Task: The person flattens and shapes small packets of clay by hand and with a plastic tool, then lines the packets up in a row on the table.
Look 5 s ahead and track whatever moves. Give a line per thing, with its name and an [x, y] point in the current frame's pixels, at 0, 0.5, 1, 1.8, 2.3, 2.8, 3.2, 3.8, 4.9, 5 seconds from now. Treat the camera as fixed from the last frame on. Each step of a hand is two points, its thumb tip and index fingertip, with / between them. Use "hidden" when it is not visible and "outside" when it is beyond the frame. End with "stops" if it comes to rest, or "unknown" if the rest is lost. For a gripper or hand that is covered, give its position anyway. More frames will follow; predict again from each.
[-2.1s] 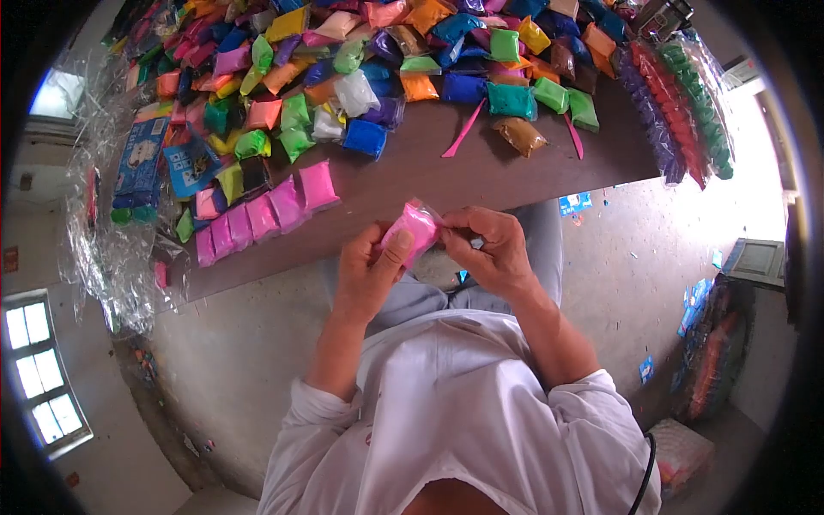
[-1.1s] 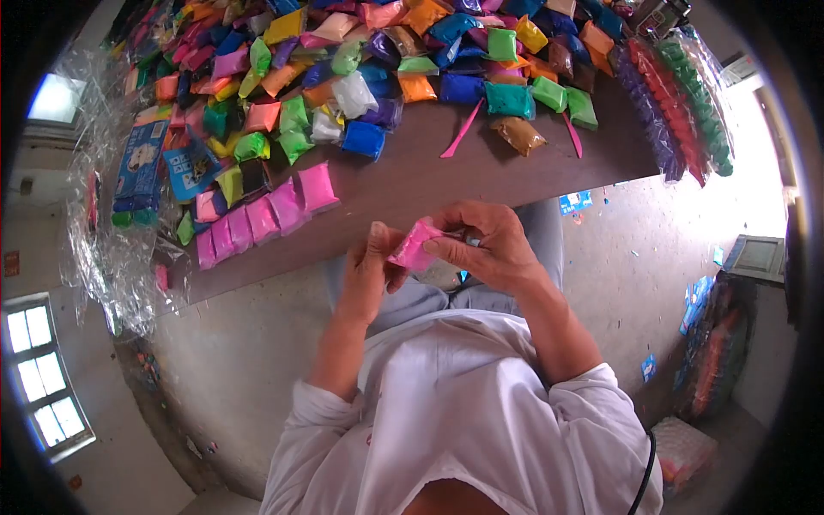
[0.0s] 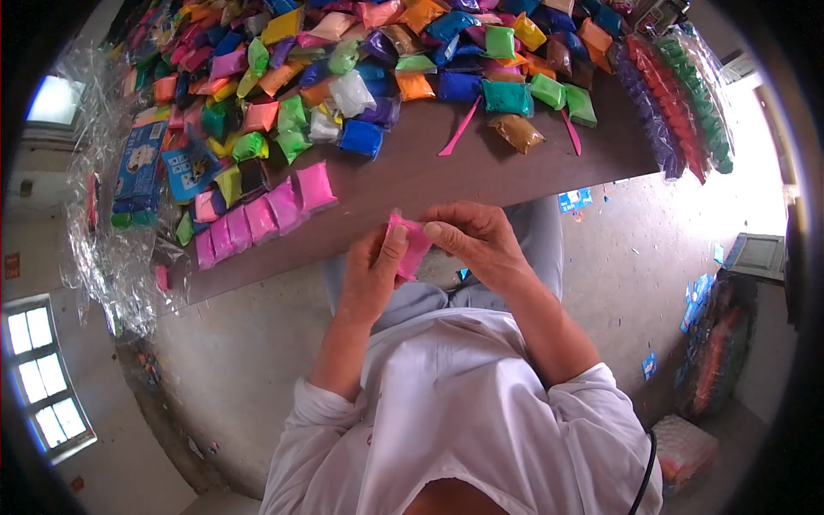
pink clay packet: [409, 245] [416, 246] [413, 245] [419, 248] [422, 254] [408, 236] [409, 239] [416, 242] [424, 237] [425, 236]
pink plastic sculpting tool: [461, 126] [461, 126] [461, 126] [461, 126] [461, 126] [463, 122] [460, 164] [447, 179] [448, 166] [450, 162]
left hand: [398, 227]/[413, 241] [408, 232]/[411, 255] [405, 230]/[414, 249] [413, 236]/[419, 249] [416, 240]/[418, 259] [399, 223]/[405, 238] [401, 225]/[407, 242] [408, 228]/[417, 241] [422, 222]/[406, 246] [424, 219]/[413, 240]
right hand: [429, 228]/[422, 227] [485, 183]/[479, 211] [445, 235]/[437, 232] [442, 226]/[439, 241] [447, 196]/[443, 208] [449, 127]/[472, 128] [457, 170]/[457, 179] [445, 186]/[438, 188] [434, 185]/[435, 196] [436, 183]/[437, 194]

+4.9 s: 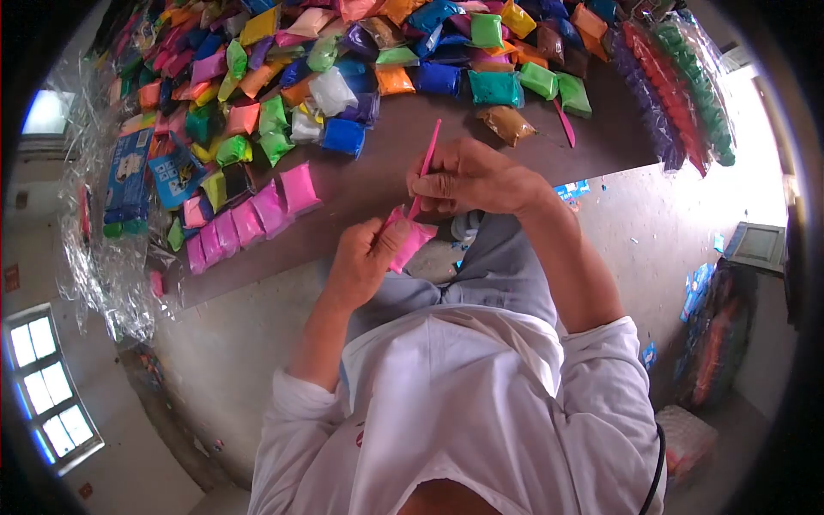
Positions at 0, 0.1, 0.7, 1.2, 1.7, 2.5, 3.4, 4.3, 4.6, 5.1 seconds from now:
pink clay packet: [408, 238] [409, 238] [405, 238] [405, 235] [390, 205] [410, 201] [412, 210] [386, 196] [382, 196] [389, 200]
pink plastic sculpting tool: [426, 167] [428, 164] [455, 161] [452, 185] [439, 202] [453, 218] [483, 209] [484, 187] [470, 180] [458, 206]
left hand: [405, 224]/[391, 248] [406, 222]/[398, 242] [401, 227]/[403, 230] [401, 230]/[395, 224] [395, 206]/[389, 195] [412, 203]/[407, 183] [408, 220]/[408, 193] [382, 199]/[382, 189] [376, 194]/[378, 193] [386, 199]/[387, 189]
right hand: [414, 187]/[417, 197] [416, 185]/[419, 195] [440, 175]/[434, 185] [435, 193]/[432, 199] [428, 206]/[423, 196] [438, 222]/[437, 207] [462, 213]/[454, 217] [458, 193]/[448, 191] [443, 189]/[438, 187] [423, 210]/[423, 193]

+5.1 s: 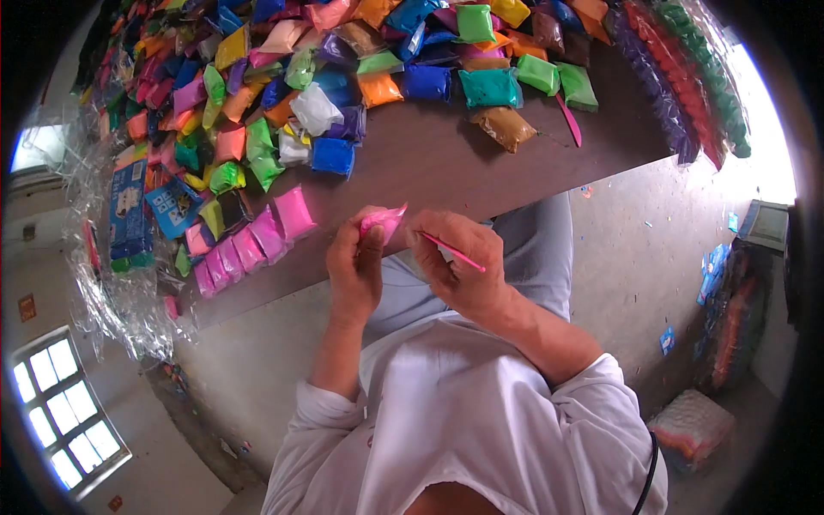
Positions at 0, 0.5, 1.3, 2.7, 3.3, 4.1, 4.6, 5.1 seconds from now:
pink clay packet: [382, 224] [397, 227] [409, 229] [413, 231] [416, 231] [418, 233] stops
pink plastic sculpting tool: [447, 247] [443, 276] [453, 272] [467, 244] [466, 237] [457, 237] stops
left hand: [379, 224]/[380, 212] [395, 232]/[393, 216] [408, 234]/[403, 217] [409, 245]/[407, 218] [409, 240]/[408, 219] [412, 244]/[412, 219] [415, 254]/[417, 221] [416, 254]/[414, 220]
right hand: [416, 238]/[414, 223] [424, 263]/[419, 234] [439, 258]/[437, 234] [448, 232]/[447, 225] [443, 235]/[443, 225] [441, 234]/[443, 218] [447, 234]/[441, 220] [444, 225]/[445, 214]

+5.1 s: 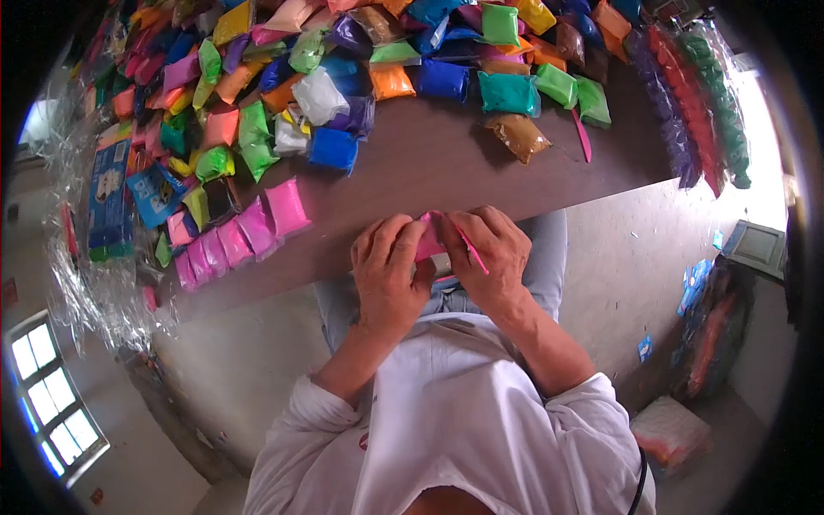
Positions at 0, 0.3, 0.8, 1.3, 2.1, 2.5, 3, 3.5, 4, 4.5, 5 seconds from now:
pink clay packet: [427, 237] [428, 238] [424, 240] [343, 243] [359, 258] [370, 267] [394, 274] [398, 284] [408, 295] [402, 301] [395, 295]
pink plastic sculpting tool: [467, 245] [486, 246] [474, 226] [491, 186] [420, 122] [420, 122] [420, 122] [420, 122] [420, 122] [420, 122] [420, 111]
left hand: [417, 259]/[420, 225] [417, 260]/[420, 225] [416, 259]/[419, 227] [341, 247]/[349, 234] [345, 255]/[367, 247] [356, 265]/[380, 263] [395, 280]/[404, 268] [402, 285]/[411, 288] [401, 294]/[418, 292] [388, 291]/[407, 307] [388, 287]/[403, 300]
right hand: [450, 232]/[453, 221] [463, 230]/[466, 223] [462, 216]/[462, 210] [466, 193]/[468, 201] [406, 215]/[401, 219] [428, 279]/[429, 249] [413, 244]/[400, 252] [412, 246]/[400, 260] [426, 256]/[418, 269] [424, 260]/[422, 279] [415, 129]/[436, 118]

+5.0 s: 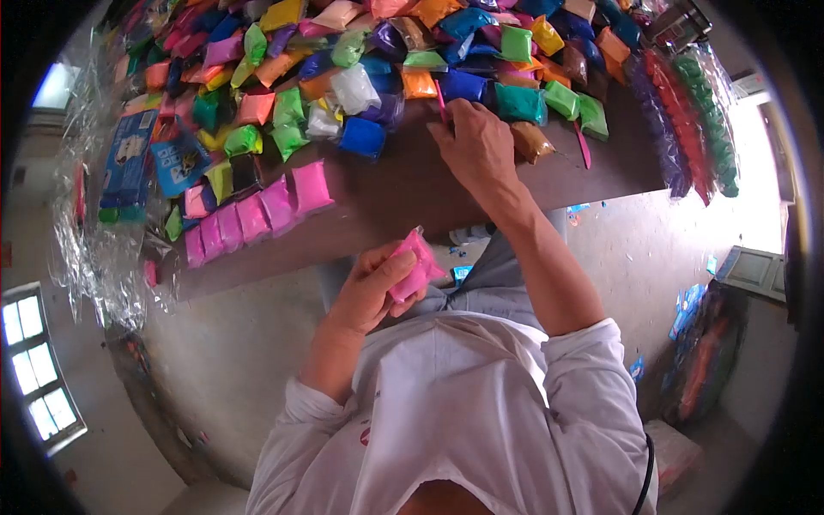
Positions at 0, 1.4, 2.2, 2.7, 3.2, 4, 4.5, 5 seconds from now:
pink plastic sculpting tool: [444, 111] [470, 225] [478, 241] [474, 236] [474, 239] [475, 248] [474, 158] [448, 106]
left hand: [409, 255]/[420, 272] [418, 255]/[425, 264] [417, 244]/[431, 251] [417, 250]/[426, 262] [424, 254]/[431, 267] [413, 257]/[425, 265] [417, 255]/[423, 269] [406, 245]/[413, 260]
right hand: [439, 126]/[457, 119] [464, 229]/[461, 224] [457, 235]/[459, 226] [453, 237]/[453, 233] [453, 243]/[452, 239] [455, 249]/[454, 246] [455, 174]/[460, 175] [426, 236]/[424, 244]

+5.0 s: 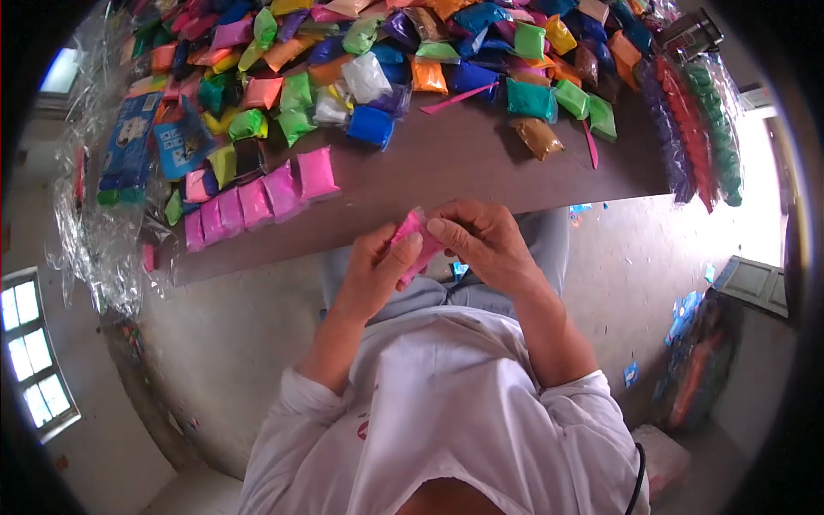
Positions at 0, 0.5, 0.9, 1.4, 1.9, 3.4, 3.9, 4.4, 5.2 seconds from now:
pink clay packet: [415, 245] [418, 251] [424, 255] [419, 254] [418, 254] [372, 181] [374, 184] [367, 182] hidden
left hand: [413, 235]/[419, 251] [418, 243]/[422, 257] [426, 245]/[430, 258] [421, 247]/[425, 259] [414, 241]/[422, 256] [402, 252]/[409, 263] [404, 252]/[412, 265] [403, 253]/[409, 266] [401, 251]/[403, 267]
right hand: [434, 227]/[431, 235] [439, 219]/[433, 243] [447, 215]/[434, 233] [456, 236]/[448, 246] [455, 245]/[441, 248] [398, 209]/[385, 191] [439, 237]/[435, 228] [386, 220]/[371, 193] [334, 208]/[312, 177]

